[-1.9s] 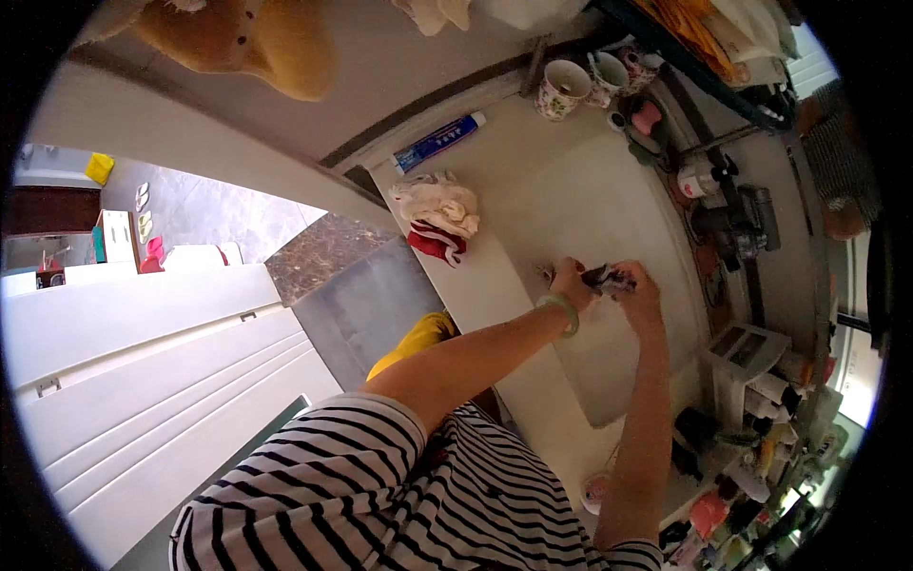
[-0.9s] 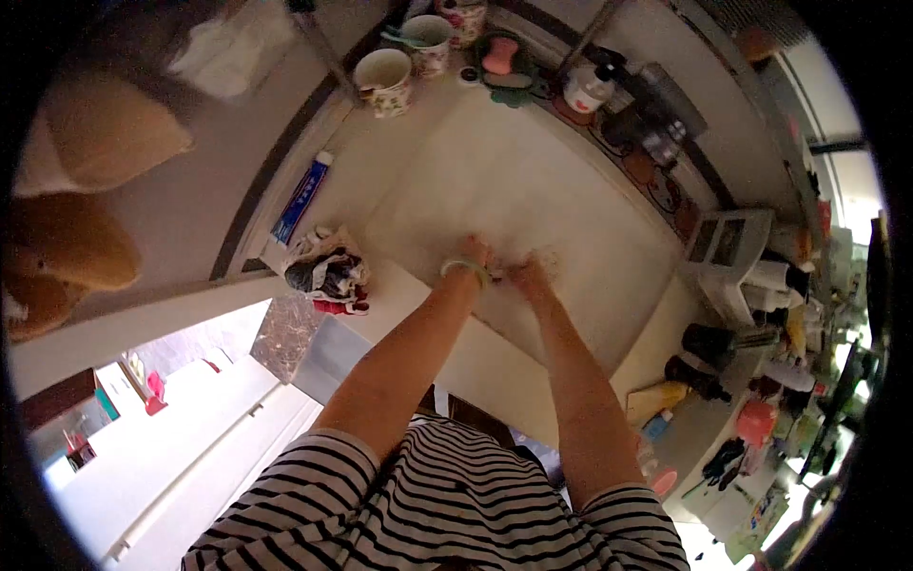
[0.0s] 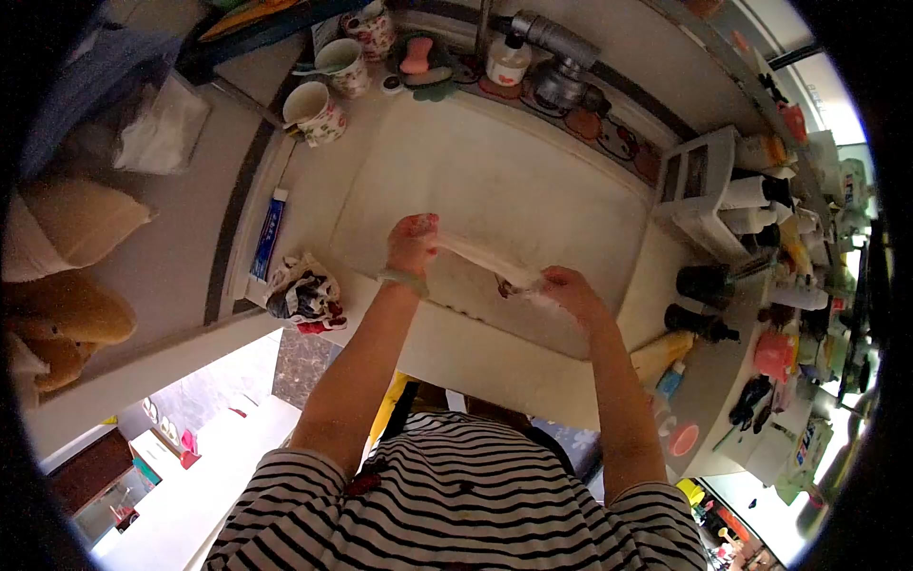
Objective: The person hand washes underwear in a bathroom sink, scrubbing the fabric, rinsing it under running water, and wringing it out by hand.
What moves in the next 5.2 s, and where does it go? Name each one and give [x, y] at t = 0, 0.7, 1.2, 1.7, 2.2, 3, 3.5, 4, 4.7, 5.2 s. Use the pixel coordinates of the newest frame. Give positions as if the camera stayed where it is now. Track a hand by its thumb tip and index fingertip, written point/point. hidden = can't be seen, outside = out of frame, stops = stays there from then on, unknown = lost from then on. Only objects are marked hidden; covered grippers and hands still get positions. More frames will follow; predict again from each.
pale pink underwear with red print: [495, 267] [546, 257] [551, 247] [499, 243] [438, 235] [530, 209] [575, 226] [536, 238] [458, 215] [469, 184]
left hand: [422, 202]/[420, 196] [473, 228]/[479, 226] [504, 215]/[520, 210] [470, 195]/[478, 174] [398, 169]/[410, 129] [429, 193]/[440, 170] [506, 273]/[508, 242] [517, 233]/[528, 220] [379, 132]/[410, 131] [432, 93]/[477, 101]
right hand: [527, 261]/[527, 251] [556, 197]/[545, 179] [577, 222]/[565, 180] [543, 252]/[542, 238] [499, 206]/[498, 191] [601, 183]/[586, 158] [627, 172]/[590, 139] [593, 174]/[550, 144] [517, 241]/[511, 225] [457, 216]/[461, 187]

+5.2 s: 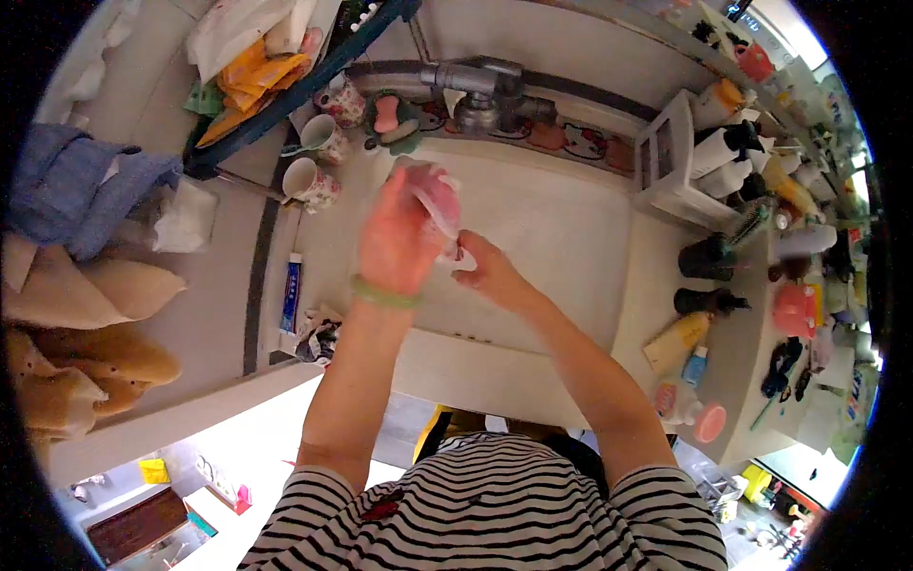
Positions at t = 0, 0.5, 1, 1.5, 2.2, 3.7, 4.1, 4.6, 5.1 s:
pale pink underwear with red print: [442, 214] [474, 215] [504, 239] [485, 256] [439, 221] [492, 241] [500, 252] [476, 230] [475, 238]
left hand: [379, 148]/[417, 144] [383, 166]/[402, 160] [447, 206]/[463, 202] [421, 198]/[452, 189] [453, 222]/[431, 188] [460, 186]/[458, 187] [460, 226]/[455, 223] [455, 206]/[470, 204] [459, 217]/[476, 214]
right hand: [443, 245]/[441, 219] [519, 186]/[508, 190] [557, 171]/[531, 172] [543, 223]/[544, 224] [462, 233]/[475, 194] [497, 183]/[501, 181] [498, 219]/[500, 216] [441, 230]/[450, 221] [448, 209]/[456, 214]

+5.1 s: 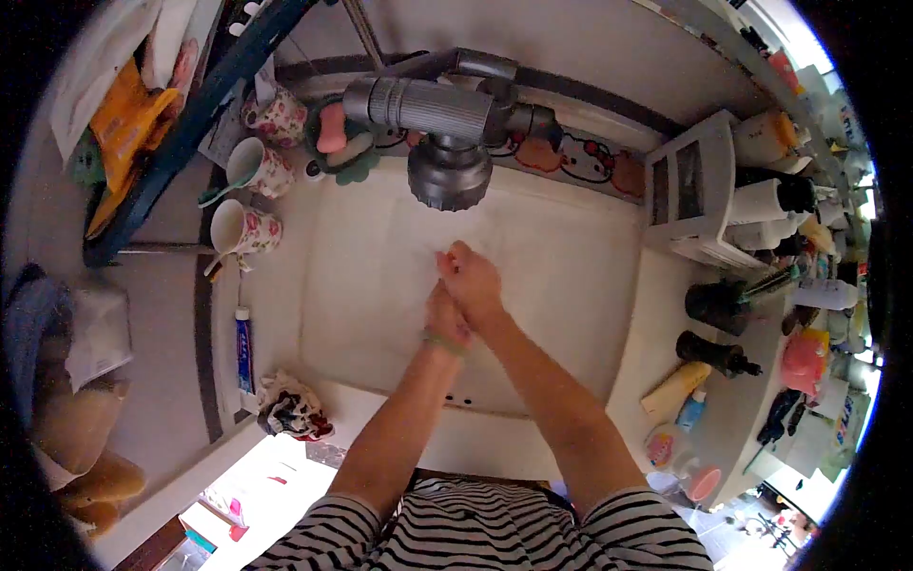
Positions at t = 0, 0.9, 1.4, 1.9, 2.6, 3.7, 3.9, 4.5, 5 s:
pale pink underwear with red print: [451, 278] [458, 289] [438, 289] [461, 299] [463, 284] [466, 307] [466, 311] [470, 285] [456, 297]
left hand: [431, 251]/[452, 244] [436, 241]/[438, 248] [425, 244]/[446, 251] [412, 280]/[433, 281] [415, 221]/[431, 229] [430, 255]/[460, 257] [420, 258]/[454, 254] [407, 231]/[434, 230] [419, 241]/[420, 250]
right hand: [418, 248]/[428, 251] [453, 249]/[469, 236] [415, 265]/[419, 257] [417, 277]/[421, 279] [459, 221]/[459, 218] [433, 246]/[438, 248] [414, 295]/[420, 282] [473, 217]/[476, 232] [465, 246]/[471, 238]

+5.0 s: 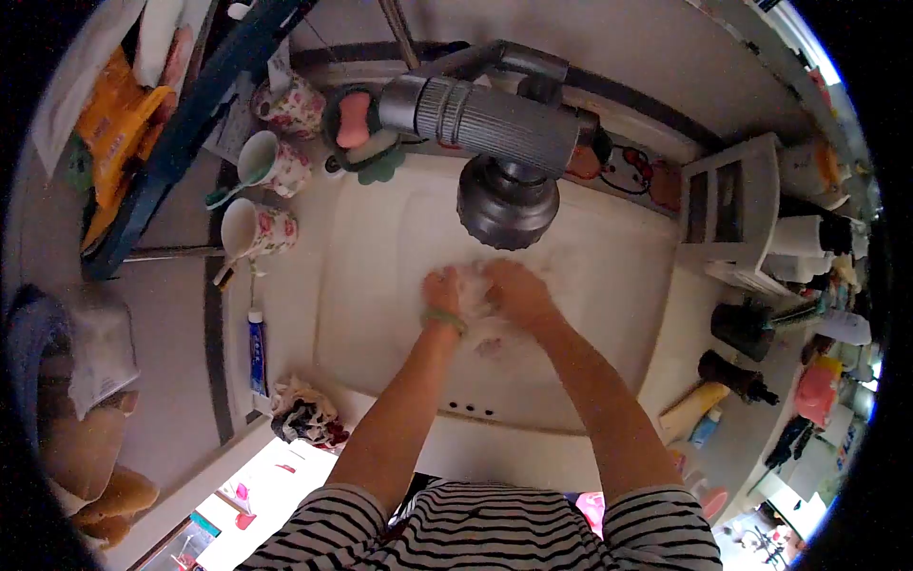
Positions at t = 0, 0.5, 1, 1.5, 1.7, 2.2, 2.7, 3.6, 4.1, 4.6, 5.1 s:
pale pink underwear with red print: [478, 303] [481, 306] [485, 296] [488, 286] [488, 278] [489, 316] [473, 304] [476, 299] [465, 297] [478, 275] [486, 281]
left hand: [442, 242]/[442, 251] [453, 250]/[472, 250] [439, 261]/[464, 262] [417, 224]/[434, 239] [418, 245]/[426, 245] [459, 262]/[484, 258] [443, 264]/[463, 263] [446, 239]/[463, 237] [433, 253]/[452, 254] [423, 246]/[437, 251] [448, 234]/[474, 242]
right hand: [491, 252]/[498, 243] [457, 256]/[462, 253] [443, 289]/[447, 276] [516, 206]/[507, 214] [508, 270]/[517, 256] [462, 350]/[465, 323] [440, 320]/[442, 314] [457, 326]/[448, 314] [439, 302]/[440, 293] [494, 247]/[504, 236] [454, 325]/[446, 302]

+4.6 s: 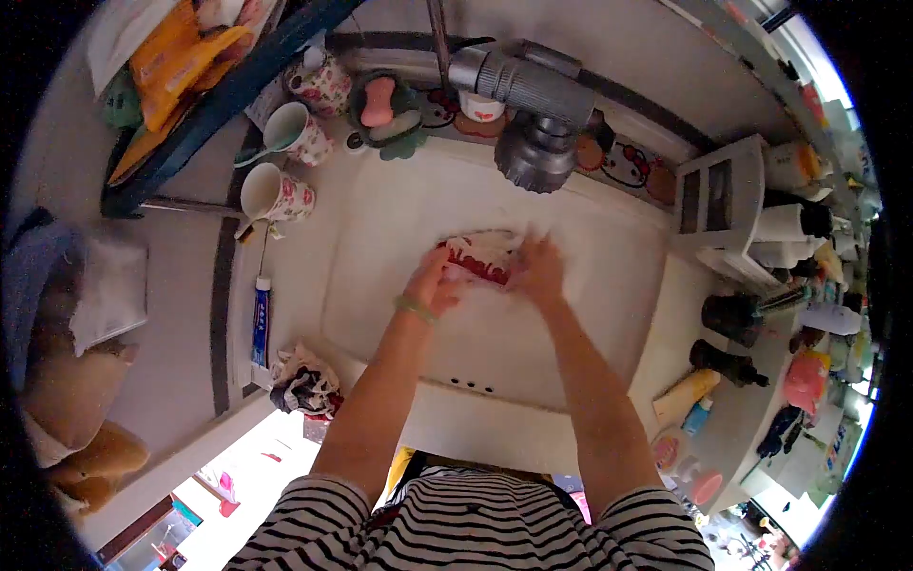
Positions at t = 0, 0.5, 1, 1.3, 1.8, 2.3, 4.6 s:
pale pink underwear with red print: [481, 258] [492, 260] [470, 268] [482, 277] [494, 260] [493, 258] [482, 290]
left hand: [431, 226]/[442, 233] [456, 215]/[480, 225] [446, 231]/[471, 238] [455, 231]/[471, 237] [440, 224]/[451, 231] [456, 221]/[475, 225] [455, 244]/[469, 244]
right hand: [497, 233]/[507, 224] [461, 298]/[454, 275] [461, 271]/[455, 264] [471, 225]/[471, 223] [510, 226]/[514, 207] [482, 270]/[472, 258] [462, 234]/[467, 238]

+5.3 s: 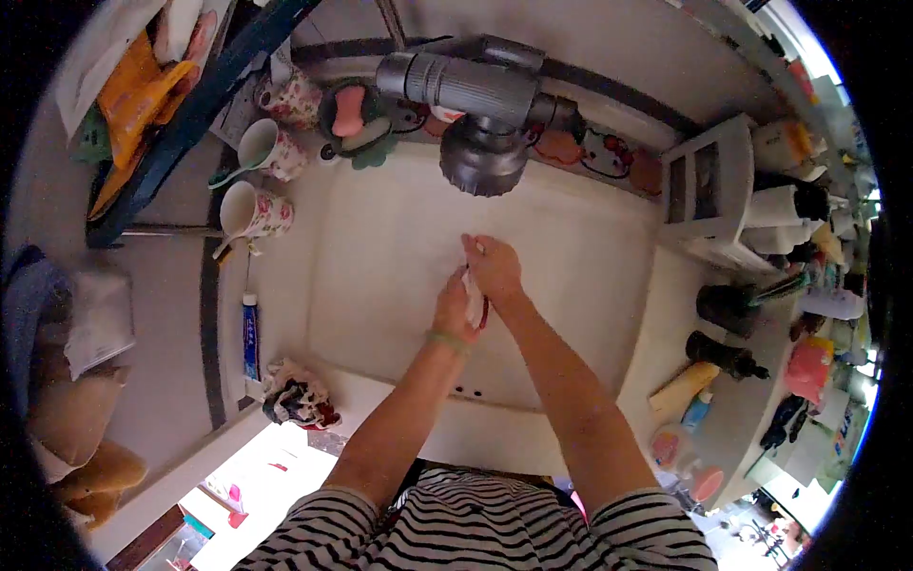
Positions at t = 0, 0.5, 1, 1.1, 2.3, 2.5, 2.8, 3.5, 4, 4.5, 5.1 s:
pale pink underwear with red print: [474, 295] [479, 272] [479, 255] [482, 258] [455, 281] [474, 268] [455, 267] [470, 259] [475, 271] [450, 283] [448, 267]
left hand: [448, 244]/[459, 242] [430, 227]/[449, 224] [435, 225]/[458, 227] [436, 223]/[461, 226] [407, 229]/[408, 219] [442, 224]/[460, 224] [455, 237]/[468, 242] [405, 226]/[421, 231] [436, 226]/[457, 230] [430, 240]/[448, 250] [408, 225]/[423, 222]
right hand: [443, 236]/[452, 238] [482, 220]/[485, 214] [465, 250]/[461, 241] [452, 271]/[445, 258] [469, 265]/[463, 253] [462, 254]/[454, 243] [451, 242]/[454, 240] [478, 243]/[481, 231] [442, 286]/[439, 275] [431, 281]/[434, 276] [474, 271]/[468, 255]

